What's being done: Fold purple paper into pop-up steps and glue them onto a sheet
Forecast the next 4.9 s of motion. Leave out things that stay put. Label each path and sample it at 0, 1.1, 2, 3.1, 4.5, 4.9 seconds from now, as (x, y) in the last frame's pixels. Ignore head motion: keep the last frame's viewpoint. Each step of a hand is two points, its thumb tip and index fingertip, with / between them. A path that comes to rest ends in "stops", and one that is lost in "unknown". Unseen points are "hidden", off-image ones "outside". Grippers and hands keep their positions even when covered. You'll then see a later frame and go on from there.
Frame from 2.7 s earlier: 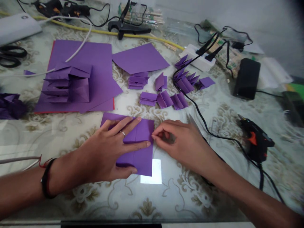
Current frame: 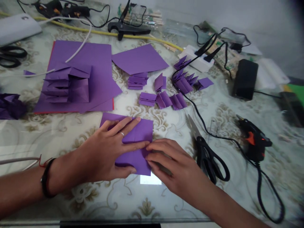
clear plastic ruler: (214, 122) (210, 120) (266, 81) (184, 108) (174, 192) (168, 201)
left hand: (134, 168)/(148, 143) (126, 167)/(148, 155) (130, 166)/(150, 143) (137, 171)/(154, 147) (139, 171)/(144, 138) (138, 170)/(150, 139)
right hand: (151, 157)/(145, 162) (204, 120)/(209, 118) (275, 63)/(290, 47) (168, 115)/(154, 122) (153, 147)/(138, 139) (154, 165)/(141, 158)

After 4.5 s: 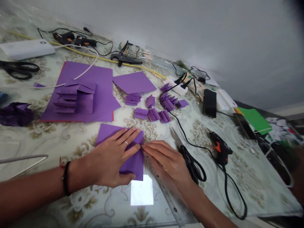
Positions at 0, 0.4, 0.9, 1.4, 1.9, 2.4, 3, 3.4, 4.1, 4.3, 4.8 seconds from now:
purple paper sheet with creases: (121, 152) (120, 152) (120, 151) (116, 187) (129, 164) (141, 162) (137, 163) (134, 162) (133, 160) (133, 160) (134, 158)
clear plastic ruler: (165, 191) (161, 201) (163, 217) (168, 145) (166, 138) stops
left hand: (135, 177)/(139, 146) (134, 177)/(145, 147) (133, 175)/(145, 146) (126, 158)/(126, 149) (112, 142)/(115, 136) (116, 177)/(120, 180) (112, 164)/(139, 158) (123, 168)/(138, 157) (126, 165)/(137, 154) stops
right hand: (148, 153)/(135, 146) (149, 169)/(138, 162) (159, 203)/(146, 200) (173, 154)/(171, 144) (162, 174)/(168, 147) (156, 157)/(159, 131) (145, 169)/(138, 152) (146, 178)/(141, 159) (144, 168)/(138, 153) (142, 167)/(138, 152) (141, 166)/(136, 158)

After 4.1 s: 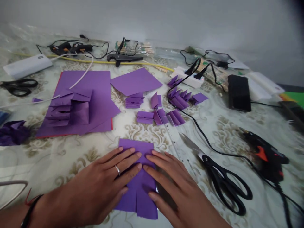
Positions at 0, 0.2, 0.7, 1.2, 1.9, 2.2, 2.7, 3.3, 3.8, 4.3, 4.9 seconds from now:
left hand: (128, 186)/(142, 169) (127, 186)/(142, 168) (129, 187)/(141, 167) (133, 189)/(141, 166) (133, 191)/(140, 170) (130, 189)/(140, 171) (129, 193)/(139, 171) (137, 201)/(137, 169) (140, 205)/(144, 161) (139, 199)/(146, 159) (128, 187)/(138, 178)
right hand: (152, 188)/(143, 168) (150, 187)/(142, 167) (148, 187)/(140, 176) (144, 191)/(139, 180) (142, 191)/(138, 173) (142, 189)/(138, 170) (141, 189)/(137, 171) (140, 189)/(137, 171) (139, 190)/(138, 173) (145, 194)/(138, 186) (146, 192)/(138, 185)

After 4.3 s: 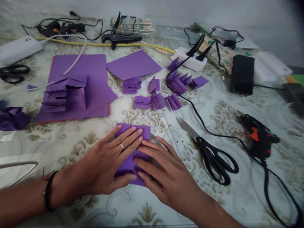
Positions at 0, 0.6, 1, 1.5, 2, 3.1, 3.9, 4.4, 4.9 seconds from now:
clear plastic ruler: (174, 130) (174, 130) (174, 130) (174, 130) (174, 130) (192, 126) (165, 150) (174, 152) (183, 155)
left hand: (135, 174)/(142, 141) (125, 164)/(134, 157) (127, 162)/(136, 155) (127, 167)/(128, 160) (131, 171)/(133, 150) (130, 176)/(134, 153) (131, 177)/(133, 154) (131, 178)/(135, 152) (132, 177)/(132, 154)
right hand: (140, 169)/(134, 163) (141, 168)/(135, 162) (140, 168)/(134, 159) (142, 167)/(133, 157) (142, 169)/(132, 157) (184, 133)/(189, 133) (161, 148)/(170, 115) (142, 161)/(139, 158) (144, 163)/(143, 165)

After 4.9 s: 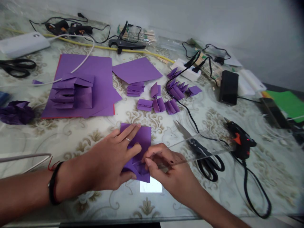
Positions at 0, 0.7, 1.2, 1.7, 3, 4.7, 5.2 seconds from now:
clear plastic ruler: (183, 152) (192, 154) (198, 148) (196, 135) (193, 106) (166, 207) (198, 152)
left hand: (134, 173)/(134, 152) (132, 172)/(134, 153) (134, 172)/(136, 150) (133, 171)/(136, 151) (133, 171)/(135, 150) (134, 172)/(135, 149) (135, 164)/(134, 151)
right hand: (147, 159)/(147, 161) (148, 157)/(150, 155) (151, 148)/(156, 148) (154, 142)/(158, 139) (155, 123)/(158, 122) (169, 218)/(151, 212) (151, 161)/(148, 161)

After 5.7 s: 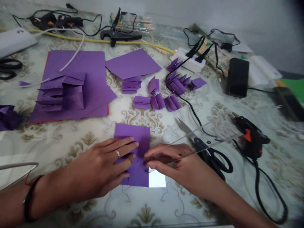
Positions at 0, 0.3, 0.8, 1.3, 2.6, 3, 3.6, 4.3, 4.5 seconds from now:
clear plastic ruler: (191, 146) (176, 132) (180, 109) (201, 98) (166, 188) (173, 199) (183, 133) (182, 107) (185, 97)
left hand: (127, 170)/(134, 161) (136, 168)/(140, 156) (136, 171)/(148, 158) (136, 172)/(152, 160) (135, 171)/(148, 143) (137, 175)/(152, 152) (136, 177)/(144, 139) (137, 177)/(152, 155) (137, 178)/(152, 155)
right hand: (148, 161)/(144, 161) (149, 151)/(145, 151) (150, 133)/(155, 137) (156, 118)/(159, 122) (160, 195)/(147, 184) (166, 213)/(156, 206) (150, 153)/(149, 159) (153, 128)/(152, 133) (155, 118)/(153, 122)

